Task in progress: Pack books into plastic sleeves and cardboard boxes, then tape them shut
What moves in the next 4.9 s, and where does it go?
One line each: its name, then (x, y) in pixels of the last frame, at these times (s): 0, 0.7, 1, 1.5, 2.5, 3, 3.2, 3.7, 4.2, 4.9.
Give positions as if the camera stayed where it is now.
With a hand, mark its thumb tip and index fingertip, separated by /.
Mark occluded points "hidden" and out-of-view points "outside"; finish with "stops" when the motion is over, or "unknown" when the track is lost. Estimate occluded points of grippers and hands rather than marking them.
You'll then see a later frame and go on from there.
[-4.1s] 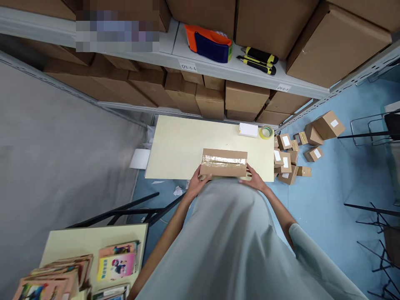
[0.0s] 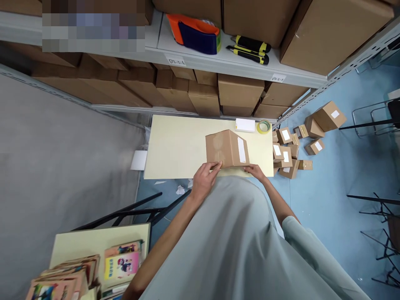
taped cardboard box with white label: (227, 149) (217, 149) (215, 149) (213, 150) (210, 154) (213, 153) (242, 154) (303, 157) (320, 147) hidden
left hand: (218, 170)/(222, 163) (198, 164)/(197, 158) (199, 165)/(197, 163) (194, 138)/(192, 135) (189, 159)/(191, 153) (193, 159)/(194, 151) (224, 157)/(221, 150) (290, 153)/(284, 147) (303, 143)/(302, 137) (280, 167)/(270, 174)
right hand: (243, 168)/(243, 170) (237, 164)/(236, 161) (235, 164)/(234, 161) (233, 140)/(233, 146) (229, 164)/(229, 162) unknown

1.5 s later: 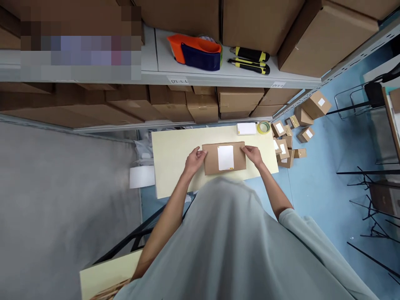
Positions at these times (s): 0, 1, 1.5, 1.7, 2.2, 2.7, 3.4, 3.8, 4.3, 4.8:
taped cardboard box with white label: (224, 158) (221, 163) (224, 161) (252, 159) (304, 151) (316, 139) hidden hidden hidden hidden
left hand: (205, 151)/(200, 147) (204, 172)/(202, 165) (209, 171)/(206, 162) (238, 165)/(232, 157) (293, 150)/(286, 145) (301, 138)/(300, 132) (288, 165)/(279, 172) (255, 209)/(253, 215) outside outside
right hand: (242, 147)/(241, 151) (242, 169)/(241, 167) unknown

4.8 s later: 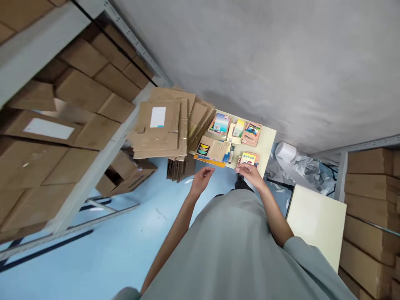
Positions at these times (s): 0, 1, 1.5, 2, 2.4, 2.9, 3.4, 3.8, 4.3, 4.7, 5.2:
tan book with green and yellow cover graphic: (211, 149) (211, 149) (210, 151) (211, 153) (247, 173) (276, 218) (290, 236) (290, 228) (284, 227) (285, 227) (297, 233)
left hand: (215, 170)/(213, 171) (221, 155)/(219, 158) (219, 157)/(218, 161) (207, 163)/(207, 164) (230, 180)/(230, 180) (275, 216)/(272, 214) (302, 243)/(296, 234) (300, 232)/(300, 228) (291, 222)/(289, 220) (291, 224)/(289, 219) (306, 235)/(302, 228)
right hand: (235, 169)/(236, 170) (227, 142)/(226, 143) (219, 148)/(219, 145) unknown

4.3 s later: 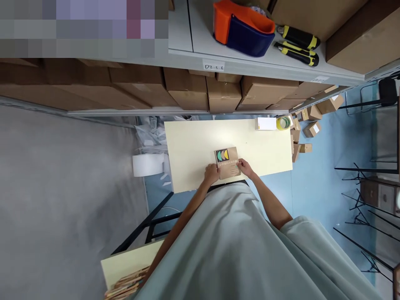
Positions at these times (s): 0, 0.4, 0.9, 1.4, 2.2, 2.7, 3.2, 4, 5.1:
tan book with green and yellow cover graphic: (227, 163) (227, 162) (226, 165) (220, 171) (220, 175) (218, 195) (222, 182) (226, 180) (226, 187)
left hand: (219, 169)/(218, 169) (220, 168)/(218, 168) (222, 168)/(218, 170) (204, 186)/(204, 178) (205, 195)/(200, 188) (198, 198)/(199, 193) (211, 200)/(206, 190) (208, 187)/(208, 179) (212, 197)/(209, 190)
right hand: (236, 163)/(236, 163) (236, 162)/(236, 163) (233, 164)/(234, 166) (238, 179)/(234, 172) (241, 187)/(234, 179) (242, 190)/(237, 187) (241, 183)/(238, 179) (246, 179)/(230, 181) (235, 188)/(237, 180)

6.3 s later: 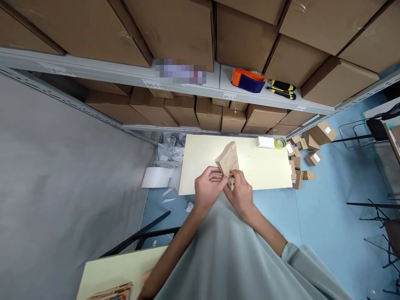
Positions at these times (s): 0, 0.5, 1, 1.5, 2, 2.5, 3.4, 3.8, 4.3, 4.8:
tan book with green and yellow cover graphic: (228, 163) (225, 170) (222, 177) (214, 163) (196, 149) stops
translucent plastic sleeve film: hidden hidden hidden hidden (202, 179) (202, 179) (199, 178) (211, 177) (228, 173) (230, 175)
left hand: (228, 174)/(223, 172) (215, 174)/(215, 172) (208, 173)/(207, 171) (202, 172)/(202, 164) (188, 159)/(187, 150) (184, 164)/(182, 159) (175, 183)/(178, 184) (190, 177)/(190, 177) (229, 172)/(230, 173) (200, 172)/(200, 169)
right hand: (224, 182)/(227, 173) (234, 175)/(232, 171) (234, 173)/(232, 167) (223, 170)/(220, 166) (204, 152)/(203, 150) (218, 160)/(219, 157) (223, 174)/(222, 174) (237, 170)/(238, 171) (273, 168)/(275, 169) (272, 172)/(272, 172)

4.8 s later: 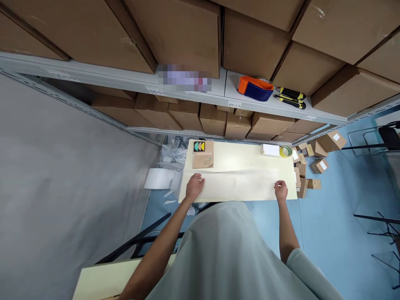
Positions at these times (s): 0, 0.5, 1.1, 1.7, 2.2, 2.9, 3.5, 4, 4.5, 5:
tan book with green and yellow cover graphic: (202, 154) (202, 154) (202, 154) (202, 154) (202, 154) (202, 154) (202, 154) (209, 153) (249, 158) (258, 187)
left hand: (202, 179)/(202, 176) (187, 172)/(188, 170) (186, 172)/(187, 169) (183, 175)/(179, 175) (180, 176)/(179, 175) (182, 175)/(183, 175) (188, 170)/(188, 170) (208, 160)/(200, 160) (246, 163)/(242, 159) (251, 191)/(247, 190)
right hand: (277, 183)/(277, 183) (276, 178)/(275, 178) (281, 176)/(280, 178) (277, 174)/(276, 176) (279, 175)/(278, 177) (279, 181)/(276, 180) (278, 180)/(274, 180) (275, 182)/(271, 181) (271, 173)/(267, 173) (267, 193)/(268, 192)

